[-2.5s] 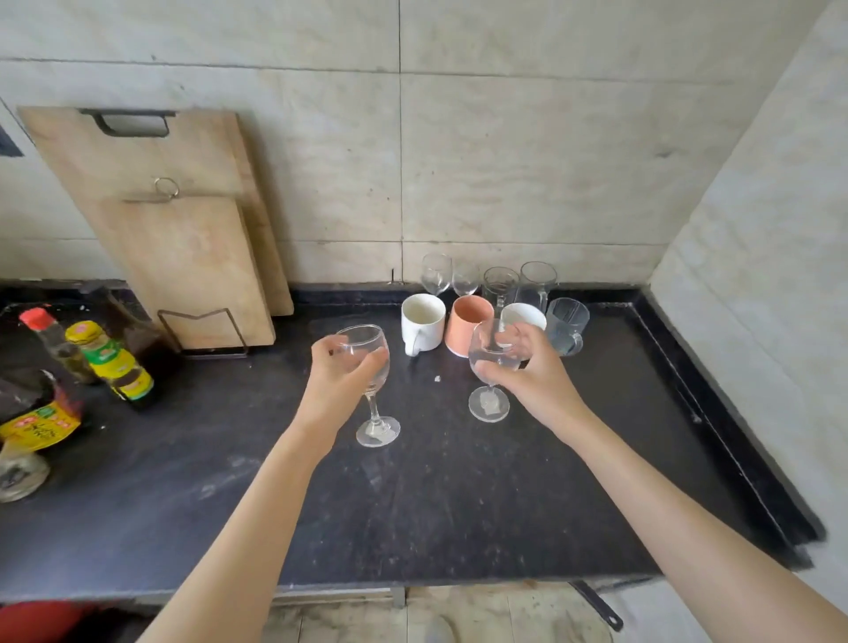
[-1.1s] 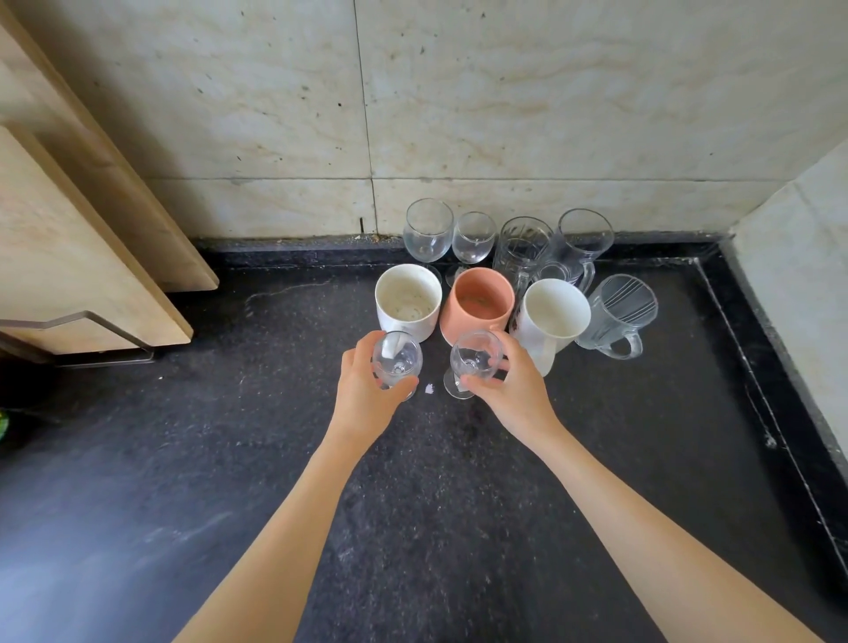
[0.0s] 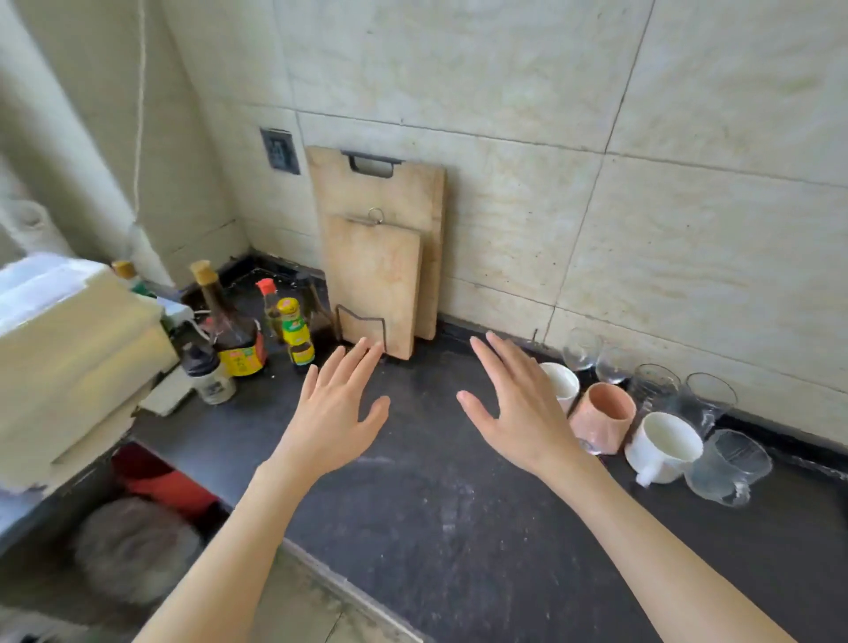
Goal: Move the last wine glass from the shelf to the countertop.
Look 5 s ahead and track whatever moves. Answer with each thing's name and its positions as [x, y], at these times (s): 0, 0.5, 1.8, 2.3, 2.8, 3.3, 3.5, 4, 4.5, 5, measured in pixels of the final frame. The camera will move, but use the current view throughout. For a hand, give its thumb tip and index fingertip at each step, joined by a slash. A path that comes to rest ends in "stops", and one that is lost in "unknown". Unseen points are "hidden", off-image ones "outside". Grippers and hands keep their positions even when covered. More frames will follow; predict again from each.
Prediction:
left hand: [384, 391]/[379, 335] outside unknown
right hand: [461, 388]/[473, 334] outside unknown

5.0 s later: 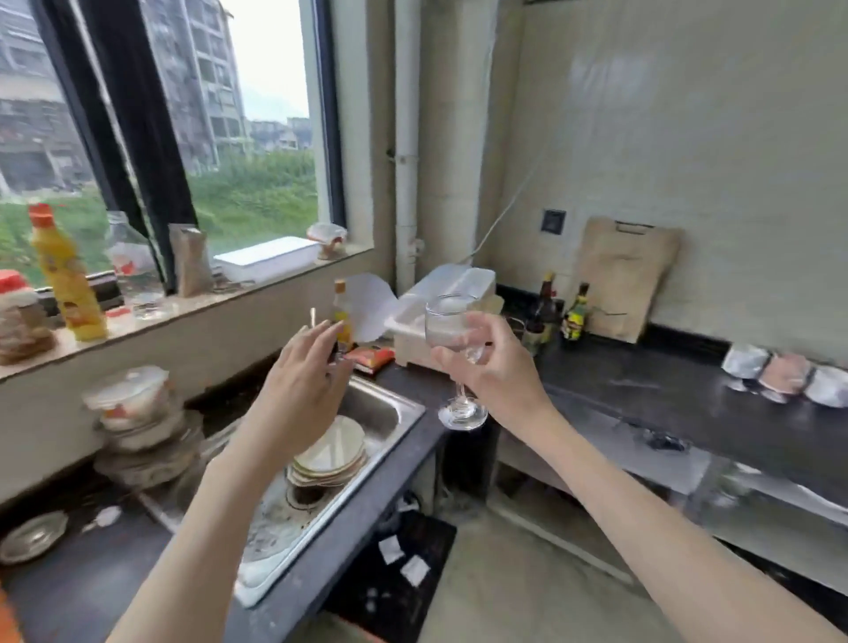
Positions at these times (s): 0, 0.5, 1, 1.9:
clear wine glass: [457, 355] [759, 353] [845, 327] outside
left hand: [349, 360]/[342, 322] [659, 335]/[654, 309] [747, 307]/[747, 292] [783, 361]/[776, 354]
right hand: [432, 347]/[458, 313] [744, 341]/[766, 324] [827, 320]/outside outside

